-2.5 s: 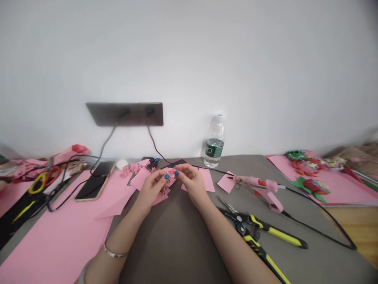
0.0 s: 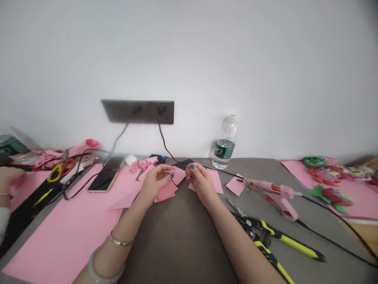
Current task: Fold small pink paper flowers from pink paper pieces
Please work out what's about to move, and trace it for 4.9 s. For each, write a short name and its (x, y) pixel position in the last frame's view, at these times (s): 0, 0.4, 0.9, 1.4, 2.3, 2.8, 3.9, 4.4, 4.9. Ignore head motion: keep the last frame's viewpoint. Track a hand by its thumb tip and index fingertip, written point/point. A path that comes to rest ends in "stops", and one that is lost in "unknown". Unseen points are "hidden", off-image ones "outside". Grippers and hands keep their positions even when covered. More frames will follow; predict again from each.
small pink paper flower: (172, 171) (132, 155) (144, 166) (143, 166) (135, 166) (135, 167) (134, 170) hidden hidden
pink paper square: hidden hidden (173, 176) (176, 187) (174, 189) (174, 190) (169, 193) (179, 194) (176, 192)
stack of pink paper squares: (167, 189) (167, 189) (163, 185) (173, 200) (176, 204) stops
left hand: (174, 173)/(173, 169) (134, 153)/(130, 149) (148, 168)/(148, 164) (146, 171)/(147, 167) (133, 171)/(138, 162) (137, 170)/(136, 166) (136, 159)/(136, 157) (133, 159)/(133, 163) (162, 181)/(160, 184)
right hand: (191, 164)/(188, 170) (171, 188)/(167, 173) (174, 189)/(163, 189) (181, 180)/(172, 185) (178, 179)/(171, 184) (177, 179)/(171, 184) (179, 176)/(172, 183) (195, 168)/(182, 174) (194, 167)/(182, 174)

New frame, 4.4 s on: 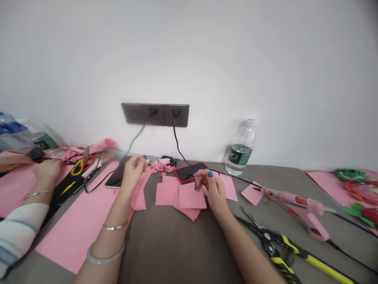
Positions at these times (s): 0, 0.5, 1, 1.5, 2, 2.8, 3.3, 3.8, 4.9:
pink paper square: (192, 196) (188, 195) (192, 192) (201, 187) (192, 177) (194, 175) (191, 180) (188, 177) (189, 177)
left hand: (148, 159)/(147, 163) (174, 183)/(172, 185) (188, 184)/(188, 186) (195, 186)/(196, 192) (186, 175)/(188, 178) (182, 177)/(189, 173) (188, 177)/(188, 179) (184, 175)/(183, 181) (186, 176)/(187, 175)
right hand: (209, 171)/(195, 177) (208, 171)/(195, 177) (216, 168)/(203, 169) (211, 169)/(198, 178) (196, 173)/(195, 171) (205, 168)/(202, 165) (194, 174)/(194, 177) (193, 175)/(193, 181) (194, 176)/(200, 187)

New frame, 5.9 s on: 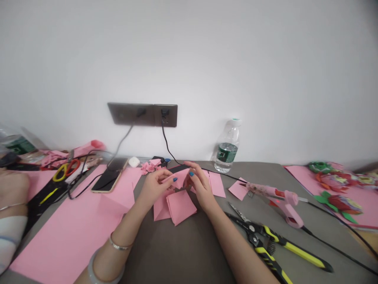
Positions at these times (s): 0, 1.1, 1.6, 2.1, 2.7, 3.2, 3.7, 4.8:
pink paper square: (180, 177) (175, 175) (174, 178) (177, 178) (176, 180) (175, 182) (172, 186) (181, 196)
left hand: (177, 177)/(175, 179) (175, 174)/(168, 184) (174, 173)/(167, 183) (178, 176)/(177, 181) (176, 173)/(172, 186) (171, 170)/(168, 183) (164, 170)/(160, 184) (180, 189)/(170, 195)
right hand: (188, 174)/(182, 169) (178, 179)/(180, 185) (178, 179)/(182, 183) (183, 174)/(185, 184) (183, 175)/(186, 186) (182, 177)/(186, 190) (179, 180)/(184, 193) (180, 180)/(183, 189)

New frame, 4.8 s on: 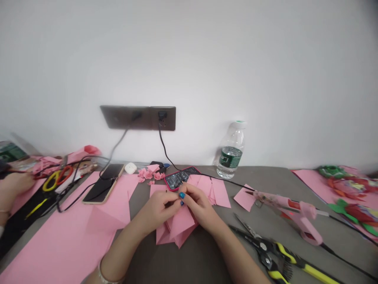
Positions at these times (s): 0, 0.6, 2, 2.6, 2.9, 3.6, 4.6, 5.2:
pink paper square: (181, 210) (194, 197) (180, 186) (147, 165) (166, 174) (182, 195) (177, 185) (181, 181)
left hand: (180, 201)/(168, 209) (179, 202)/(171, 217) (175, 187)/(171, 197) (141, 166)/(142, 173) (161, 174)/(158, 182) (174, 190)/(176, 194) (167, 182)/(169, 183) (177, 190)/(164, 204)
right hand: (180, 192)/(183, 201) (200, 176)/(201, 186) (179, 188)/(178, 196) (170, 204)/(178, 221) (173, 198)/(173, 204) (182, 186)/(182, 187) (180, 186)/(180, 191) (183, 182)/(188, 193)

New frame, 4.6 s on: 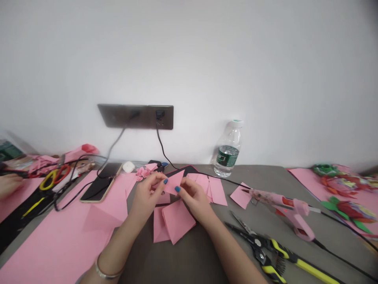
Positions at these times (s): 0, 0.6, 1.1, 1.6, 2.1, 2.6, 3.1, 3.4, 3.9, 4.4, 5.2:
pink paper square: (174, 183) (178, 180) (180, 188) (177, 184) (175, 187) (177, 191) (178, 187) (177, 186) (176, 188) (175, 189) (174, 194)
left hand: (164, 181)/(166, 182) (174, 188)/(161, 202) (178, 195)/(179, 181) (172, 184)/(172, 184) (174, 187)/(174, 184) (166, 187)/(172, 190) (176, 188)/(175, 186) (174, 185)/(170, 191) (177, 191)/(170, 200) (177, 191)/(168, 201) (170, 185)/(171, 192)
right hand: (177, 184)/(178, 189) (180, 180)/(185, 191) (181, 181)/(189, 193) (183, 181)/(187, 190) (179, 183)/(179, 189) (188, 186)/(183, 192) (181, 181)/(182, 189) (179, 182)/(183, 190) (179, 182)/(184, 193) (179, 182)/(184, 194) (179, 184)/(183, 197)

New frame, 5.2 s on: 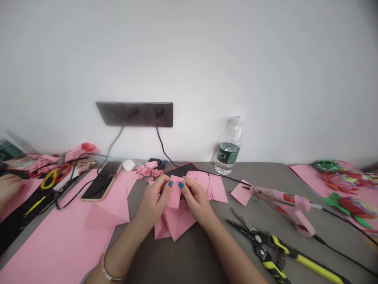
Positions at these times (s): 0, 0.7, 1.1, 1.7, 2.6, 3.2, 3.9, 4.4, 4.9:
pink paper square: (175, 192) (173, 192) (174, 197) (179, 194) (196, 177) (176, 183) (181, 184) (180, 183) (177, 183)
left hand: (170, 183)/(172, 189) (169, 182)/(170, 189) (172, 183)/(171, 193) (174, 190)/(164, 198) (168, 191)/(160, 199) (169, 182)/(170, 187) (177, 191)/(180, 185) (176, 188)/(177, 198) (171, 181)/(167, 190)
right hand: (180, 182)/(184, 195) (177, 184)/(182, 197) (178, 183)/(183, 195) (182, 180)/(182, 188) (201, 169)/(201, 177) (175, 185)/(177, 189) (179, 180)/(182, 186) (179, 182)/(186, 190) (180, 181)/(183, 183)

